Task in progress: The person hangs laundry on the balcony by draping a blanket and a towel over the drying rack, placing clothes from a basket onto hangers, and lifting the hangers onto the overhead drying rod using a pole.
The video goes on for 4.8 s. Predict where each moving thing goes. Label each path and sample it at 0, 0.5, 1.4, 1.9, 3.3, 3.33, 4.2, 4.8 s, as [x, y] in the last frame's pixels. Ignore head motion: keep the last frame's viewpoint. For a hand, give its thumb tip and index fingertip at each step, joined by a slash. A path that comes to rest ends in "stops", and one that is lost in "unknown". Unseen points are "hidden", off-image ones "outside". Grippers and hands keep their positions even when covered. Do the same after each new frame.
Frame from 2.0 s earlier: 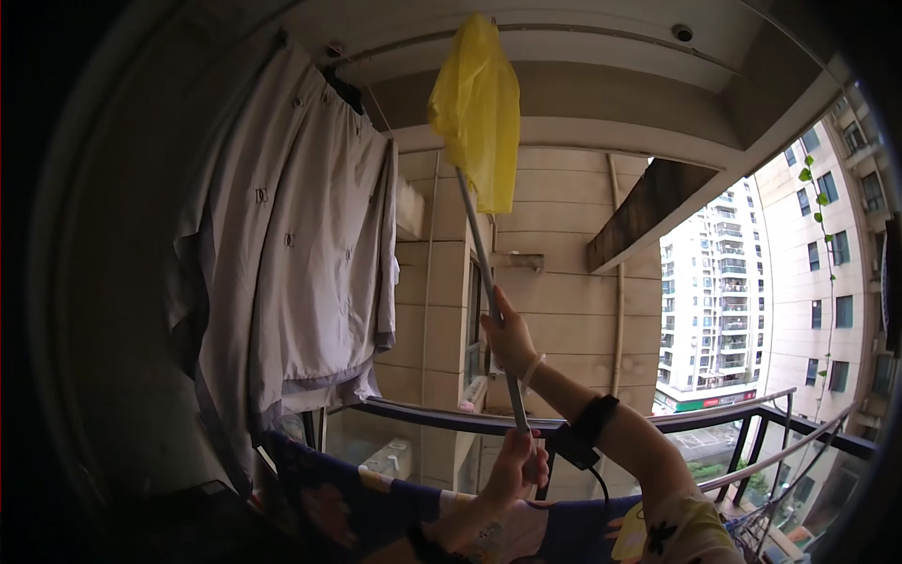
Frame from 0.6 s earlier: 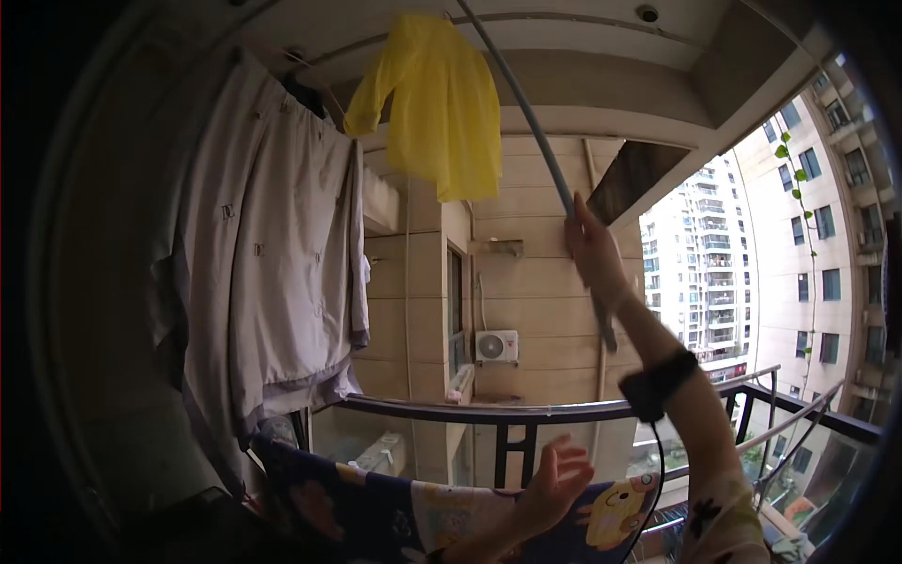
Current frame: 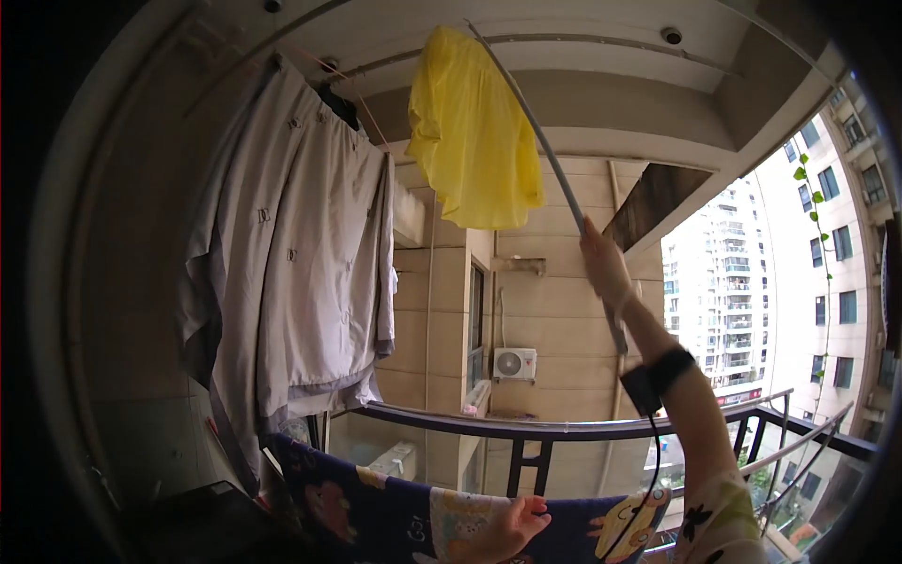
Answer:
gray clothes-lifting pole: [564, 183] [563, 223] [514, 254] [612, 400] hidden hidden hidden hidden
yellow raincoat: [472, 130] [479, 124] [393, 160] [393, 160] hidden hidden hidden hidden
left hand: [546, 515]/[543, 501] [540, 545]/[541, 535] outside/[511, 562] outside outside outside outside outside
right hand: [584, 242]/[586, 219] [583, 302]/[586, 279] [527, 300]/[530, 280] [606, 459]/[597, 441] unknown

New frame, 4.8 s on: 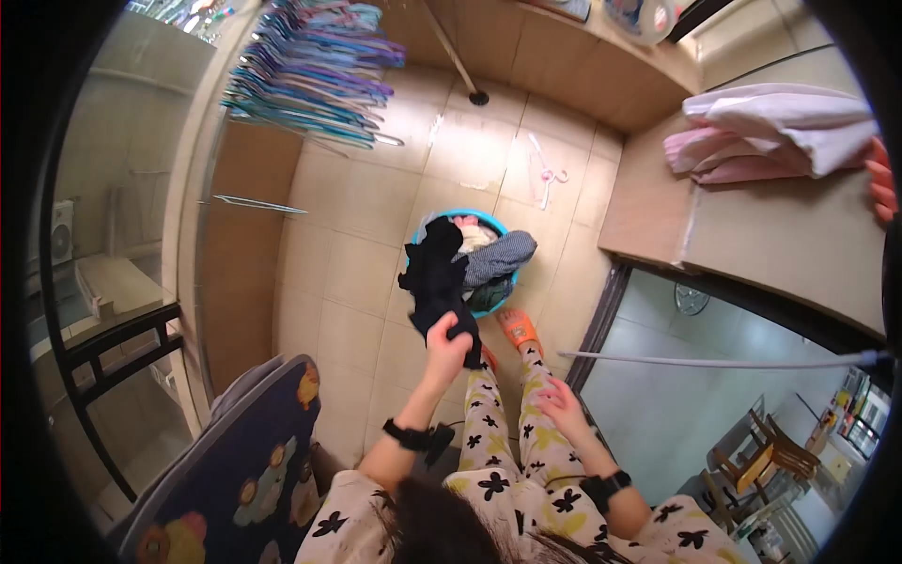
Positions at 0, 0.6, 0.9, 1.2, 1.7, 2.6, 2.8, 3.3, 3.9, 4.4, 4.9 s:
black T-shirt: [441, 293] outside outside outside outside [309, 533] [280, 523] [289, 397] [328, 496] [333, 509] [363, 518]
green hanger: hidden hidden hidden hidden hidden hidden hidden hidden [194, 230] [171, 214] [144, 194]
blue hanger: hidden hidden hidden hidden hidden hidden hidden hidden [187, 222] [249, 219] [214, 253]
pale pink wire hanger: hidden hidden hidden hidden hidden hidden hidden [162, 162] [123, 256] stops
left hand: [466, 334]/[461, 333] outside/[317, 546] outside outside outside/[290, 546] [338, 536]/[327, 521] [289, 533]/[293, 523] [300, 503]/[303, 500] [338, 529]/[334, 524] [353, 539]/[347, 534] [375, 548]/[365, 543]
right hand: [539, 402]/[547, 379] [548, 563]/[514, 563] unknown

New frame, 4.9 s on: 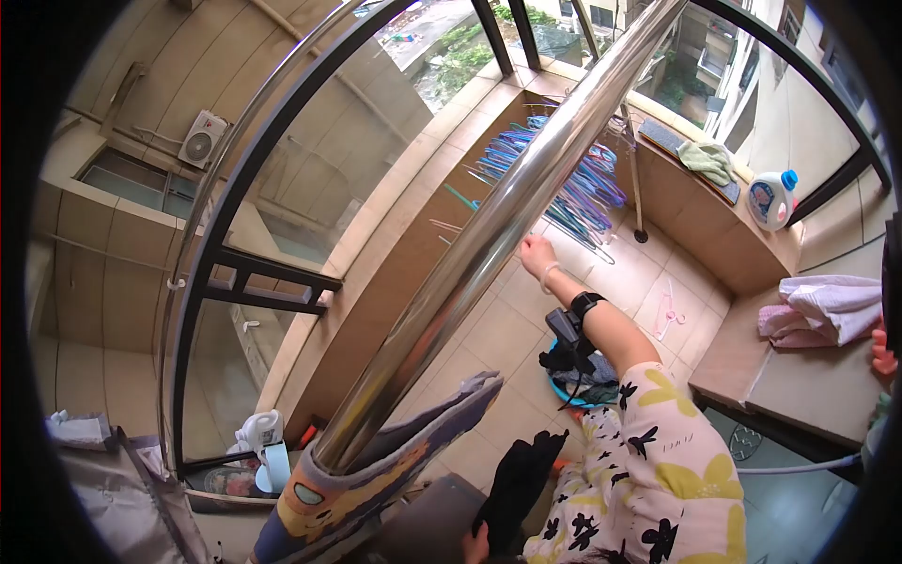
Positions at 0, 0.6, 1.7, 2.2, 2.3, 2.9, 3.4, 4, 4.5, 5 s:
black T-shirt: [519, 486] [520, 502] [557, 535] [554, 547] [554, 548] outside outside outside outside outside
green hanger: [462, 197] [594, 331] [457, 427] [505, 444] [501, 449] [592, 556] [596, 517] outside outside outside
blue hanger: [573, 284] [602, 305] [579, 460] [638, 293] [642, 303] [605, 287] stops
left hand: [487, 522]/[474, 519] [510, 507]/[487, 501] [576, 495]/[572, 489] [564, 494]/[564, 499] [562, 498]/[562, 503] [566, 551]/[553, 523] outside outside [550, 554]/[559, 544] [560, 545]/[570, 536]
right hand: [522, 240]/[521, 242] [641, 347]/[634, 342] [599, 469]/[594, 448] [636, 289]/[627, 271] [645, 301]/[639, 276] outside/[560, 546] [583, 532]/[566, 522] outside outside outside/[736, 560]

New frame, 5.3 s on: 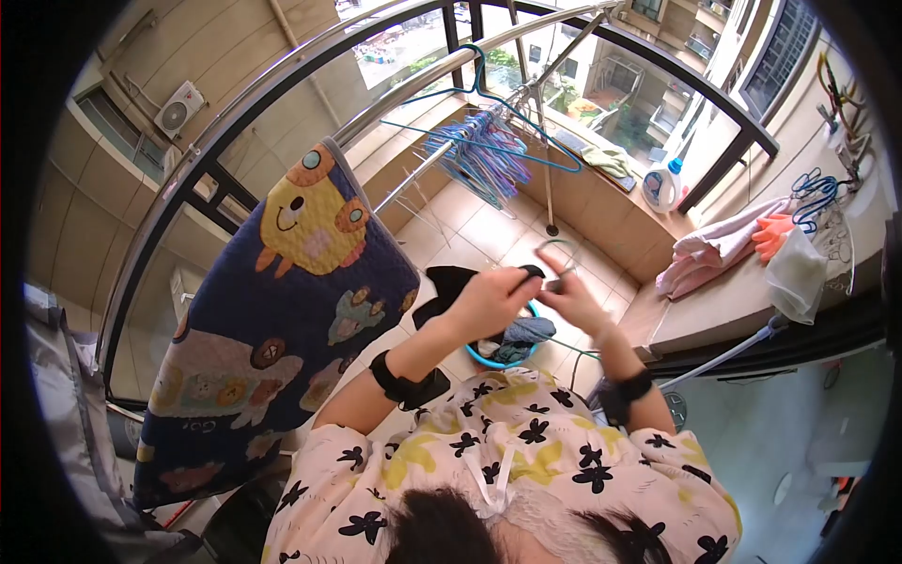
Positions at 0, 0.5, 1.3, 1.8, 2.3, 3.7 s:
black T-shirt: [451, 292] [515, 283] [482, 286] [486, 275] [473, 283] [502, 234]
green hanger: [552, 289] [556, 232] [493, 233] [464, 238] [516, 224] [437, 175]
left hand: [535, 289]/[524, 290] [459, 265]/[434, 267] [402, 265]/[381, 278] [399, 293]/[381, 308] [404, 283]/[395, 296] [346, 229]/[337, 238]
right hand: [543, 295]/[534, 272] [555, 243]/[552, 224] [578, 249]/[567, 246] [569, 284]/[567, 250] [517, 203]/[514, 218] [734, 327]/[740, 333]

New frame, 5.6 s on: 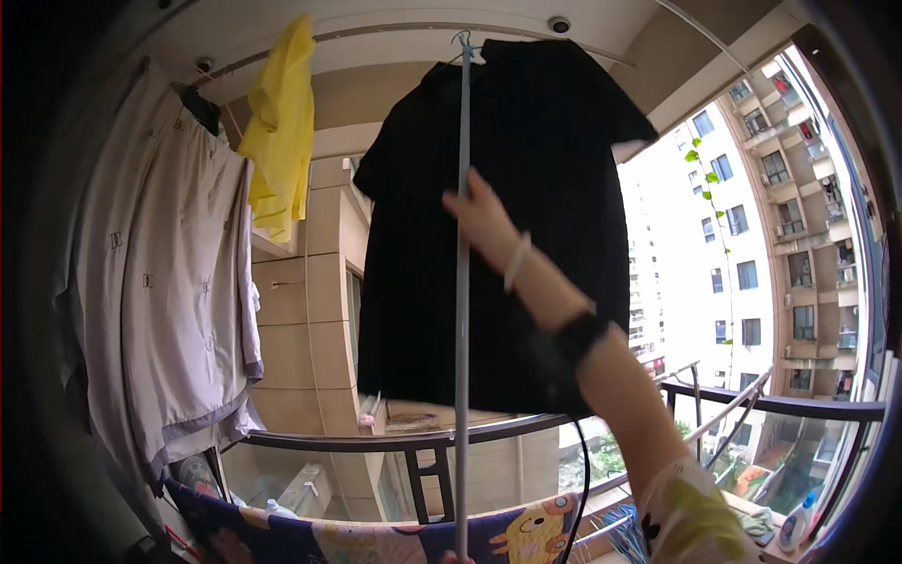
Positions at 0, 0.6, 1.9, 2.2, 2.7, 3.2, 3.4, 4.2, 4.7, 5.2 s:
gray clothes-lifting pole: hidden [424, 204] [559, 506] [746, 527] hidden hidden hidden hidden hidden hidden

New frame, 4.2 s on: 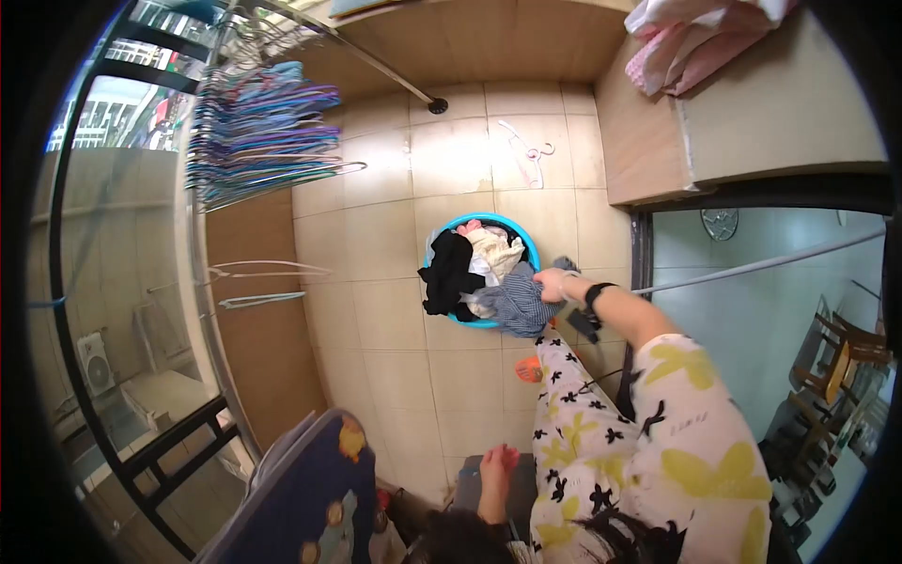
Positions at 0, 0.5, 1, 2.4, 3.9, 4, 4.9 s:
blue hanger: [99, 265] [99, 265] [99, 265] [173, 423] outside outside hidden
black-and-white checkered garment: [521, 299] [532, 444] outside outside outside outside outside
left hand: [500, 447]/[505, 446] [423, 521]/[471, 489] unknown
right hand: [547, 299]/[539, 288] outside unknown

